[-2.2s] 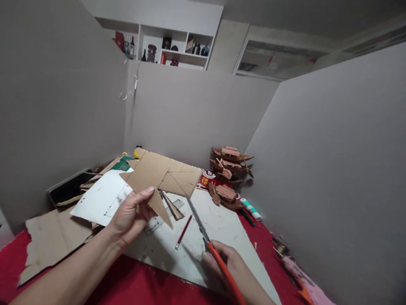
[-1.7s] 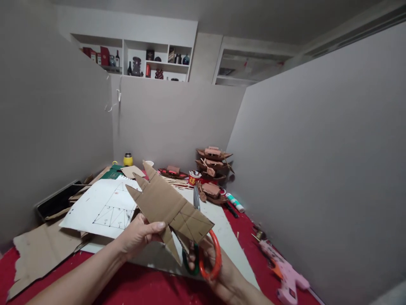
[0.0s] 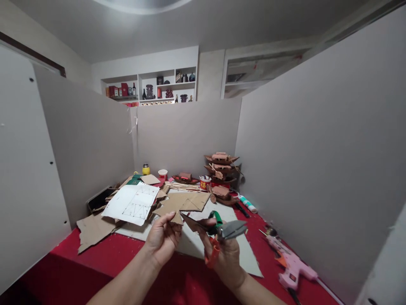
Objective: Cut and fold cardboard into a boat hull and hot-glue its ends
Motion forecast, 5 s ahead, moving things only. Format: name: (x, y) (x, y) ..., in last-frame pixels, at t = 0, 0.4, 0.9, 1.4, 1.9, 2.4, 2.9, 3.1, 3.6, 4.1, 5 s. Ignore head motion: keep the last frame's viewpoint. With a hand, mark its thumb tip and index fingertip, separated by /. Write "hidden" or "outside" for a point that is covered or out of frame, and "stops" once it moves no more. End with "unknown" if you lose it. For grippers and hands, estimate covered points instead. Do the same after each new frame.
brown cardboard hull cutout with pointed ends: (181, 203) (149, 185) (161, 198) (170, 198) (174, 203) (174, 203) (161, 180) (155, 171) (160, 175) (164, 177) (165, 179)
scissors with orange and green handles: hidden hidden (212, 214) (210, 214) (212, 220) (211, 220) (207, 219) (196, 223) (192, 228) (193, 229) hidden
left hand: (174, 214)/(172, 215) (155, 195)/(153, 194) (163, 212)/(164, 210) (171, 210)/(168, 214) (173, 209)/(178, 205) (183, 220)/(188, 222) (174, 196)/(174, 194) (168, 187)/(169, 186) (174, 192)/(172, 191) (177, 195)/(176, 193) (178, 197)/(177, 198)

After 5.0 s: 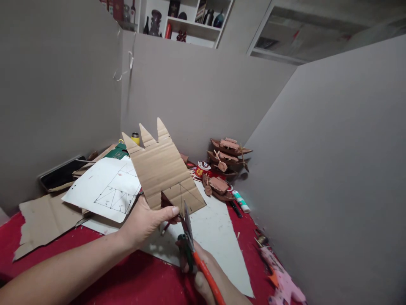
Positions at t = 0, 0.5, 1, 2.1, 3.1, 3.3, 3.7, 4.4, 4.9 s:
brown cardboard hull cutout with pointed ends: (162, 171) (162, 172) (162, 174) (161, 175) (161, 176) (160, 175) (163, 180) stops
scissors with orange and green handles: hidden hidden (192, 246) (193, 251) (195, 252) (196, 252) (193, 251) (196, 254) (196, 252)
left hand: (182, 208)/(177, 207) (182, 210)/(178, 211) (182, 210)/(177, 212) (176, 200)/(173, 197) (175, 200)/(172, 197) (175, 199)/(173, 195) (178, 203)/(174, 197) stops

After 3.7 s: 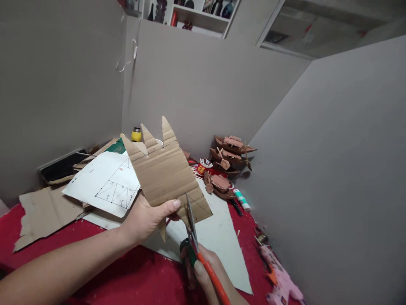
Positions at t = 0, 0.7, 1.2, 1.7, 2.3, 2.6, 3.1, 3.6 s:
brown cardboard hull cutout with pointed ends: (166, 176) (166, 178) (166, 178) (166, 180) (165, 181) (166, 183) (165, 182) (139, 155)
left hand: (182, 201)/(177, 195) (182, 202)/(177, 198) (183, 204)/(178, 196) (182, 207)/(183, 206) (184, 207)/(180, 205) (183, 207)/(182, 212) (182, 210)/(184, 215) (149, 171)/(149, 174)
right hand: (195, 261)/(186, 266) (193, 264)/(186, 275) (195, 264)/(183, 269) (193, 271)/(194, 279) (194, 266)/(188, 270) (195, 267)/(194, 276) (194, 269)/(197, 274) (199, 269)/(190, 266)

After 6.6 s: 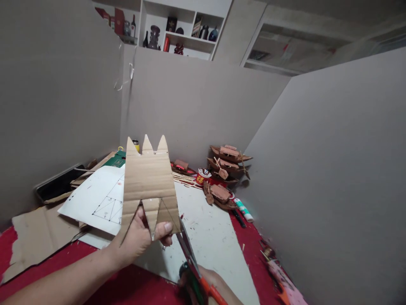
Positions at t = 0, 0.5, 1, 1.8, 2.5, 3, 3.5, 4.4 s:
brown cardboard hull cutout with pointed ends: (148, 182) (151, 183) (151, 182) (152, 182) (153, 179) (159, 185) (160, 184) (171, 183)
left hand: (175, 224)/(170, 221) (175, 225)/(171, 221) (175, 225)/(170, 222) (174, 226)/(169, 223) (167, 213)/(168, 213) (171, 220)/(172, 224) (171, 221)/(172, 228) (181, 242)/(181, 232)
right hand: (197, 303)/(181, 286) (206, 299)/(183, 278) (205, 295)/(186, 283) (199, 292)/(206, 299) (191, 282)/(199, 290) (194, 284)/(194, 292) (193, 290)/(202, 299) (198, 283)/(196, 297)

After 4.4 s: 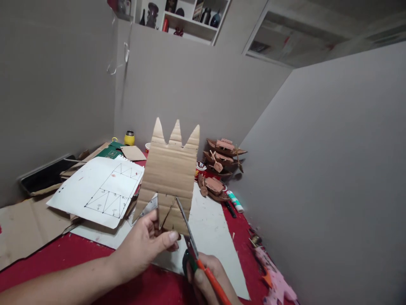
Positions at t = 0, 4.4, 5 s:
brown cardboard hull cutout with pointed ends: (168, 175) (139, 165) (149, 175)
left hand: (178, 233)/(177, 224) (146, 182)/(145, 174) (156, 193)/(154, 178)
right hand: (194, 272)/(191, 284) (206, 280)/(195, 286) unknown

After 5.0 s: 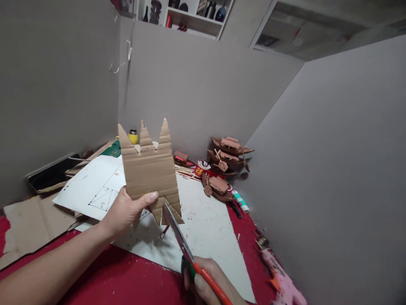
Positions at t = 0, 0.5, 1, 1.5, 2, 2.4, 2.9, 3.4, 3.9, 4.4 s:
brown cardboard hull cutout with pointed ends: (150, 174) (149, 176) (149, 180) (152, 185) (151, 184) (136, 168) (136, 169) (138, 166) (149, 174) (152, 176)
scissors with orange and green handles: (196, 259) (190, 259) (191, 259) (190, 259) (190, 256) (188, 257) (191, 247) (201, 261) (192, 255) (191, 254)
left hand: (158, 192)/(155, 177) (158, 194)/(158, 180) (160, 197)/(157, 183) (163, 202)/(164, 199) (163, 204)/(164, 200) (147, 185)/(147, 179) (148, 186)/(147, 180) (151, 185)/(146, 174) (156, 192)/(154, 185) (158, 194)/(156, 188)

